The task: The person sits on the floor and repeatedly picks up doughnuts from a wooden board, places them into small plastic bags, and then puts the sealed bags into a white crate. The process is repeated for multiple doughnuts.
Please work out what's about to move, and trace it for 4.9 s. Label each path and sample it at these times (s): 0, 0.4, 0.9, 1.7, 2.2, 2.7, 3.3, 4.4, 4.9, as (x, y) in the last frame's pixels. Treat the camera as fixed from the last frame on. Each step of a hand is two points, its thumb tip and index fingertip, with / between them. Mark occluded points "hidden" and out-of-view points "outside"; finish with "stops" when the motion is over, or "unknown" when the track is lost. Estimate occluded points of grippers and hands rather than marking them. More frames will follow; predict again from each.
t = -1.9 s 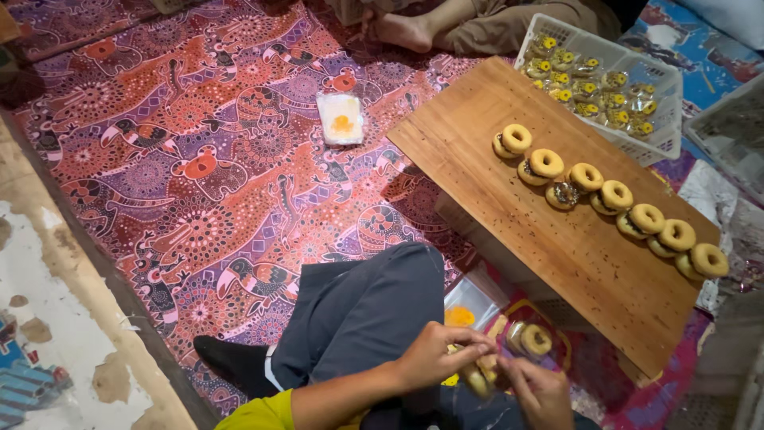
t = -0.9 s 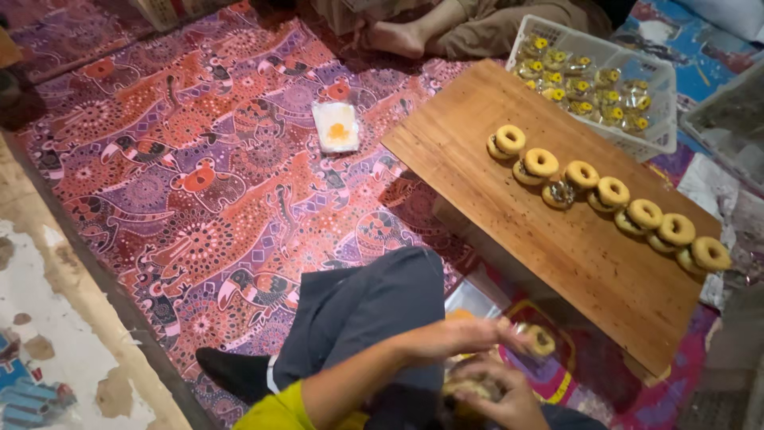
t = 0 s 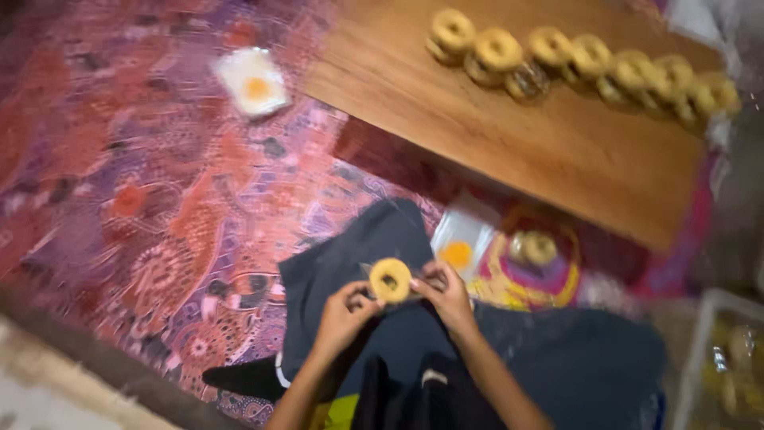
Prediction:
bagged doughnut: (389, 279) (539, 230) (548, 234) stops
chocolate sprinkle doughnut: (526, 81) (526, 81) (526, 81) (528, 53) (475, 203) (479, 238) (529, 334) (464, 358) (399, 258)
clear plastic bag with yellow logo: hidden (469, 231) (457, 235) (393, 172) (438, 184) (481, 229) (531, 329) (467, 350) (399, 258)
left hand: (382, 305)/(378, 290) (455, 268)/(456, 238) (448, 244)/(452, 204) (367, 170)/(389, 163) (407, 175)/(432, 168) (474, 223)/(474, 208) (509, 290)/(521, 286) (448, 302)/(458, 305) (380, 274)/(377, 275)
right hand: (417, 289)/(424, 278) (547, 237)/(558, 232) (451, 212)/(454, 202) (497, 63)/(577, 31) (470, 237)/(545, 175) (528, 278)/(575, 243) (558, 303)/(550, 284) (478, 326)/(464, 320) (424, 267)/(419, 271)

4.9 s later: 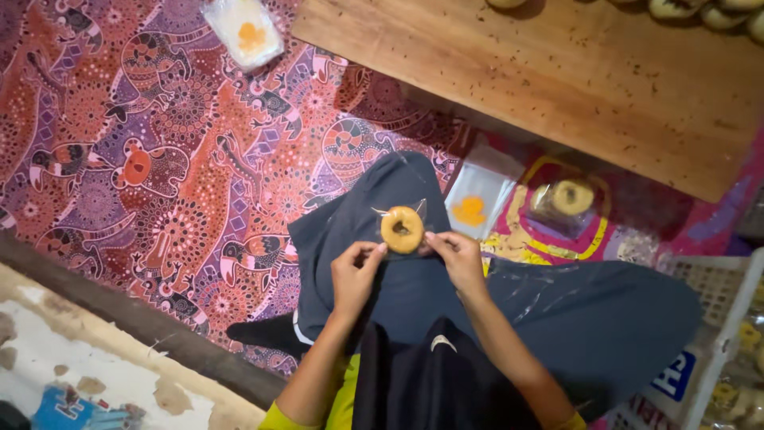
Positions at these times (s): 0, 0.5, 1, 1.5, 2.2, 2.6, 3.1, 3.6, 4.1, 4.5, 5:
bagged doughnut: (572, 196) (567, 252) (561, 325) hidden hidden hidden hidden hidden hidden hidden hidden
bagged doughnut: hidden hidden (574, 215) (537, 198) (665, 357) outside outside outside hidden hidden hidden
chocolate sprinkle doughnut: (402, 229) (547, 206) (552, 312) outside outside stops
clear plastic bag with yellow logo: (402, 229) (547, 205) (559, 316) outside outside outside outside outside hidden hidden hidden
clear plastic bag with yellow logo: hidden hidden hidden hidden (496, 206) (496, 206) (496, 206) (484, 200) (478, 196) (480, 193) (374, 150)
left hand: (383, 247)/(380, 248) (525, 206)/(529, 199) (546, 279)/(542, 281) (535, 212)/(499, 188) (629, 305)/(625, 318) (510, 226)/(511, 227) (469, 181)/(461, 173) (462, 191)/(453, 165) (467, 199)/(467, 162) (468, 188)/(461, 142) (356, 145)/(381, 138)
right hand: (430, 238)/(424, 242) (558, 215)/(568, 207) (583, 340)/(596, 304) outside (639, 368)/(654, 350) outside (641, 269)/(649, 258) (469, 244)/(511, 197) (478, 195)/(481, 177) (465, 178)/(470, 177) (495, 30)/(501, 3)

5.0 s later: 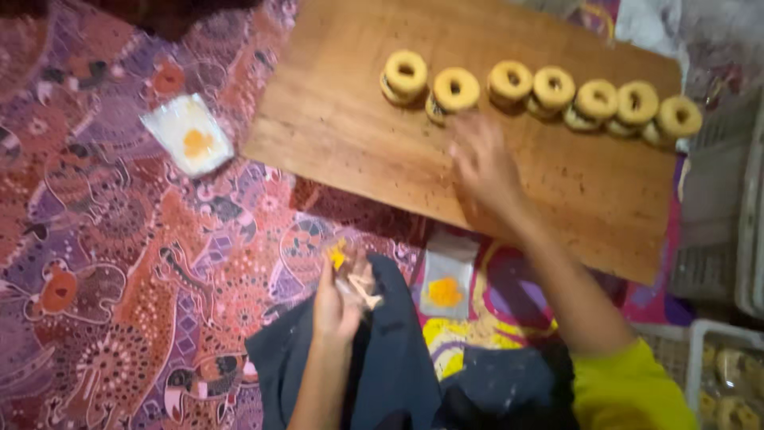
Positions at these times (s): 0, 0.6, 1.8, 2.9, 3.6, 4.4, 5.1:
chocolate sprinkle doughnut: (456, 88) (471, 275) outside (391, 343) (490, 276) (500, 285) (500, 285)
clear plastic bag with yellow logo: (350, 272) (405, 235) outside (391, 338) (489, 275) (500, 277) (500, 277)
clear plastic bag with yellow logo: hidden hidden hidden hidden (444, 287) (445, 280) (349, 271)
left hand: (327, 253)/(352, 244) (378, 220)/(409, 211) (521, 415)/(524, 410) (365, 342)/(364, 336) (440, 304)/(437, 281) (433, 293)/(430, 238) (332, 253)/(351, 244)
right hand: (456, 151)/(458, 128) (509, 278)/(474, 264) outside/(539, 419) (419, 319)/(412, 314) (495, 273)/(509, 264) (429, 258)/(433, 247) (427, 226)/(434, 205)

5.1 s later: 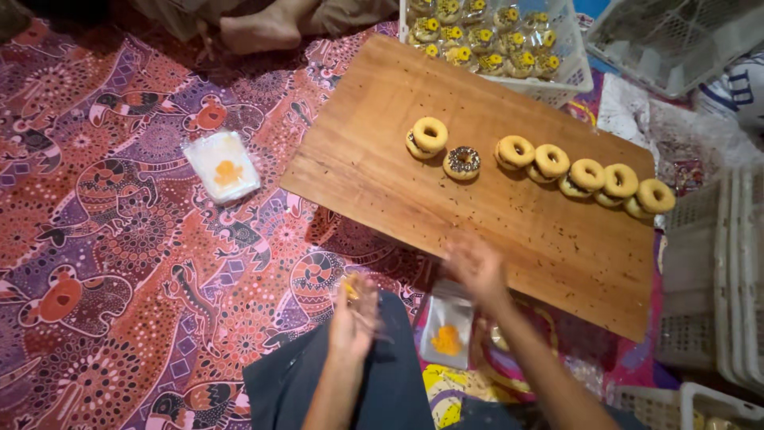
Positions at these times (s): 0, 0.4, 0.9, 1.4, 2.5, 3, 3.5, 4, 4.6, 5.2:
chocolate sprinkle doughnut: (462, 162) (449, 180) (493, 334) (502, 341) outside outside (374, 339) (375, 356) (425, 369) (514, 330)
clear plastic bag with yellow logo: (359, 302) (365, 295) (443, 318) (501, 358) outside outside (373, 345) (375, 358) (425, 370) (513, 331)
left hand: (344, 283)/(363, 277) (346, 278)/(363, 268) (442, 305)/(445, 293) (504, 340)/(494, 322) outside (454, 405)/(472, 394) (364, 374)/(360, 365) (362, 388)/(349, 369) (409, 374)/(406, 356) (429, 336)/(434, 286)
right hand: (442, 262)/(449, 245) (436, 200)/(490, 158) (486, 358)/(536, 318) (512, 387)/(581, 346) outside outside/(465, 401) (414, 351)/(407, 347) (410, 366)/(403, 365) (442, 351)/(435, 341) (472, 303)/(473, 290)

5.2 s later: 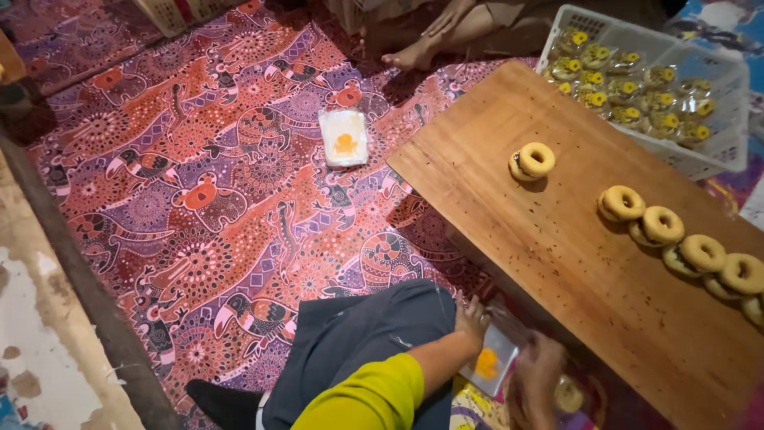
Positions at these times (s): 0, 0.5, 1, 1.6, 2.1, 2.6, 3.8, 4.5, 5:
chocolate sprinkle doughnut: (536, 158) (536, 158) (536, 158) (578, 243) (599, 287) (517, 401) hidden outside (452, 429)
chocolate sprinkle doughnut: (523, 170) (523, 170) (523, 170) (557, 249) (571, 287) (586, 286) stops
clear plastic bag with yellow logo: (489, 356) (488, 364) (421, 278) (412, 296) (458, 317) (523, 350) hidden outside (456, 418)
left hand: (470, 361)/(490, 315) (476, 346)/(492, 308) (405, 266)/(422, 264) (394, 284)/(412, 283) (440, 298)/(461, 300) (513, 350)/(526, 341) outside outside (439, 375)/(451, 373)
right hand: (527, 344)/(532, 331) (483, 335)/(486, 325) (498, 251)/(504, 241) (545, 262)/(624, 235) (576, 293)/(630, 274) (547, 413)/(520, 388) outside outside (499, 398)/(483, 391)

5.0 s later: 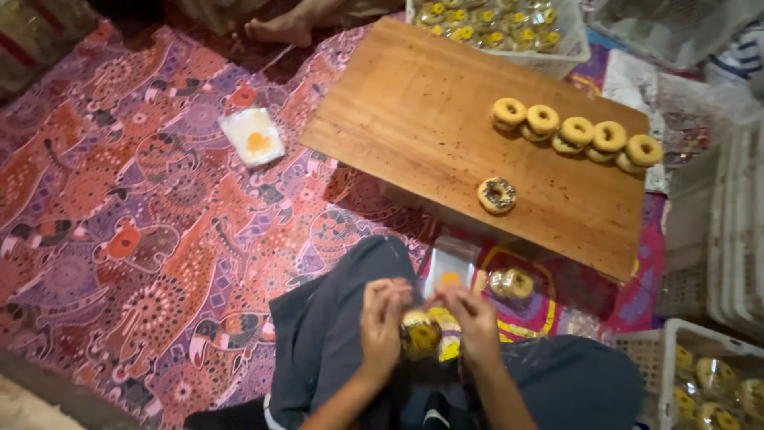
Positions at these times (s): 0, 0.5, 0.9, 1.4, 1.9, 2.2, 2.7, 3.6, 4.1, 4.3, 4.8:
chocolate sprinkle doughnut: (418, 334) (387, 291) (521, 267) (535, 273) stops
chocolate sprinkle doughnut: (497, 195) (497, 195) (497, 195) (497, 195) (497, 195) (501, 178) (481, 282) (479, 376) (442, 403) (463, 356) (388, 290)
clear plastic bag with yellow logo: (418, 325) (387, 292) (518, 268) (530, 275) stops
clear plastic bag with yellow logo: hidden (453, 256) (453, 256) (452, 272) (440, 251) (417, 227) (455, 259) (477, 368) (433, 401) (454, 354) (386, 291)
left hand: (396, 297)/(406, 292) (370, 307)/(368, 299) (440, 297)/(437, 273) (438, 278)/(437, 239) (418, 233)/(435, 235) (398, 216)/(422, 212) (451, 256)/(462, 248) (455, 341)/(458, 347) (433, 337)/(443, 326) (408, 307)/(444, 302) (367, 305)/(364, 307)
right hand: (452, 297)/(438, 297) (409, 296)/(413, 297) (523, 272)/(535, 269) (438, 250)/(440, 245) (440, 304)/(436, 267) (487, 197)/(542, 159) (477, 300)/(550, 258) (470, 354)/(473, 342) (453, 428)/(438, 381) (442, 365)/(442, 354) (409, 302)/(402, 301)

